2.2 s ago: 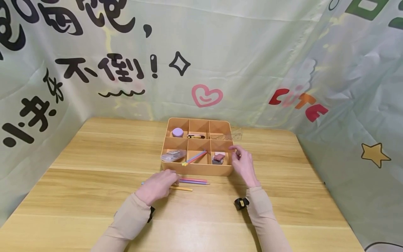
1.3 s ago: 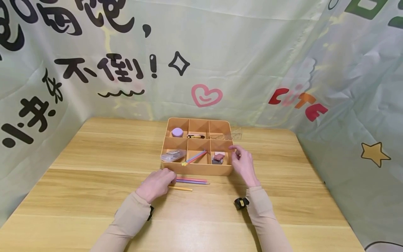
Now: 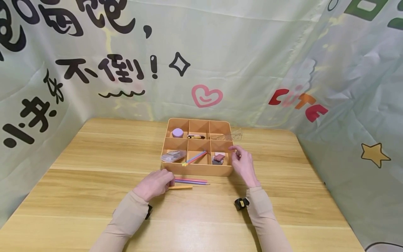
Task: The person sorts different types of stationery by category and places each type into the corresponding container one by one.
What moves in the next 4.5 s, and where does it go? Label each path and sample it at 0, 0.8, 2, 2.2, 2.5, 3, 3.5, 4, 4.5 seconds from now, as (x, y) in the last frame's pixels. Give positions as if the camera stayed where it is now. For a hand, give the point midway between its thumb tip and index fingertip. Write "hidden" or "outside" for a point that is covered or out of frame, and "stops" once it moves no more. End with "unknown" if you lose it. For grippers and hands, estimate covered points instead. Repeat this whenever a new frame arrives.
yellow pencil: (176, 188) (180, 183) (183, 155) (181, 147) (182, 143) (185, 149) (188, 153) (192, 152) (199, 156)
left hand: (171, 186) (178, 187) (178, 160) (176, 154) (176, 151) (177, 155) (185, 159) (189, 161) (197, 161)

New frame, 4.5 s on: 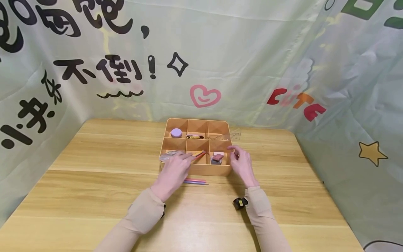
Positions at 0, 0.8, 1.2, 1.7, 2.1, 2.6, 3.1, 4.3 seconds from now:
left hand: (195, 161) (205, 181) (194, 189) (188, 185) (186, 183) (183, 181) (179, 181) (177, 182)

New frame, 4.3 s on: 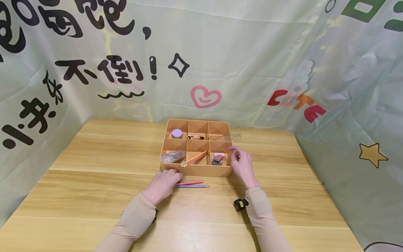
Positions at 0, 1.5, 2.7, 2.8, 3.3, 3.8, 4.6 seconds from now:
pink pencil: (186, 183) (183, 163) (188, 152) (191, 152) (196, 155) stops
left hand: (178, 182) (178, 166) (185, 157) (188, 156) (196, 156) (195, 189) (178, 181)

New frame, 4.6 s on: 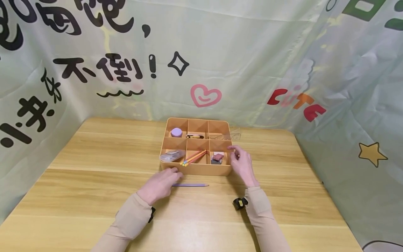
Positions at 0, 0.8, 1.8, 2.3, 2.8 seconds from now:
purple pencil: (186, 185) (186, 185) (187, 185) (194, 178) hidden

